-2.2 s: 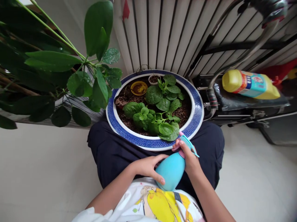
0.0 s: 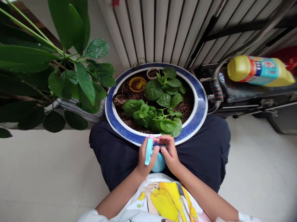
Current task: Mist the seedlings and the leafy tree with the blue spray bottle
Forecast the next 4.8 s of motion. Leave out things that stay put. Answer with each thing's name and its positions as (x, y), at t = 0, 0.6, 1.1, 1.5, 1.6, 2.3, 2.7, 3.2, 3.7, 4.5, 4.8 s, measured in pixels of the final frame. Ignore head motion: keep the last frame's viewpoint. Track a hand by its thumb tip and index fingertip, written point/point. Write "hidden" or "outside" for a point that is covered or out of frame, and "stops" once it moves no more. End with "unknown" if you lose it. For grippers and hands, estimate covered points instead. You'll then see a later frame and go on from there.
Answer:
blue spray bottle: (155, 158) (154, 158) (155, 159) (147, 155) (146, 156) (156, 158) (154, 157) stops
left hand: (156, 146)/(157, 145) (156, 144)/(157, 144) (156, 144)/(158, 144) (141, 137)/(144, 139) (139, 136)/(142, 139) (168, 164)/(159, 136) (159, 169)/(154, 133) (159, 161)/(154, 139) (157, 168)/(153, 132) (162, 167)/(156, 134) (161, 164)/(154, 137)
right hand: (163, 147)/(161, 139) (162, 147)/(160, 140) (164, 146)/(162, 139) (164, 145)/(162, 139) (163, 146)/(162, 139) (156, 161)/(159, 136) (153, 156)/(153, 137) (154, 156)/(151, 139) stops

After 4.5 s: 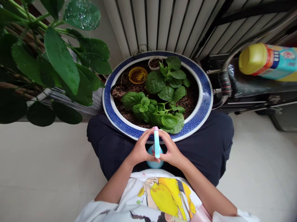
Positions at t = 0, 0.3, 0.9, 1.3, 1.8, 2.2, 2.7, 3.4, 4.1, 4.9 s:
left hand: (162, 164)/(156, 130) (162, 160)/(154, 132) (161, 163)/(154, 129) (162, 158)/(155, 132) (161, 163)/(156, 130) (161, 159)/(157, 133) (161, 163)/(156, 134) (162, 157)/(157, 135) stops

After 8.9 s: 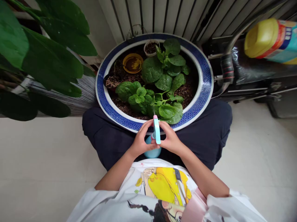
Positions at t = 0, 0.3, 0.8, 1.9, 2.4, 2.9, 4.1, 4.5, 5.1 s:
left hand: (160, 149)/(155, 121) (159, 145)/(155, 123) (159, 152)/(154, 121) (160, 148)/(156, 122) (159, 143)/(157, 126) (163, 136)/(160, 122) (160, 148)/(157, 123) (159, 155)/(157, 123) (157, 157)/(150, 122)
right hand: (150, 141)/(151, 125) (151, 138)/(151, 128) (150, 143)/(150, 124) (151, 140)/(151, 126) (152, 138)/(151, 131) (154, 134)/(155, 126) (152, 138)/(152, 128) (152, 145)/(152, 127) (147, 147)/(147, 127)

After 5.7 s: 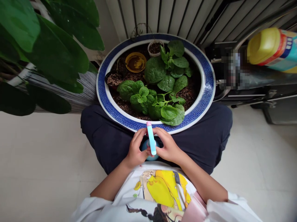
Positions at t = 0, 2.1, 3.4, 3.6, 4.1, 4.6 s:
left hand: (155, 152)/(150, 130) (154, 139)/(152, 127) (160, 156)/(155, 127) (159, 153)/(155, 133) (160, 157)/(155, 125) (161, 153)/(153, 125)
right hand: (147, 146)/(147, 134) (157, 194)/(142, 159) (152, 150)/(153, 130) (152, 148)/(152, 135) (152, 147)/(152, 127) (152, 146)/(150, 127)

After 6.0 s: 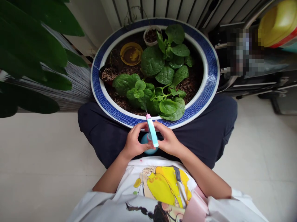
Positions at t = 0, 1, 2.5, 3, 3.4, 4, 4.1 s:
left hand: (157, 146)/(148, 125) (161, 150)/(153, 118) (160, 151)/(153, 116) (160, 147)/(154, 123) (161, 151)/(153, 119) (161, 153)/(152, 116) (161, 152)/(152, 116)
right hand: (147, 141)/(145, 127) (149, 143)/(151, 122) (150, 142)/(151, 120) (150, 141)/(151, 126) (150, 144)/(150, 123) stops

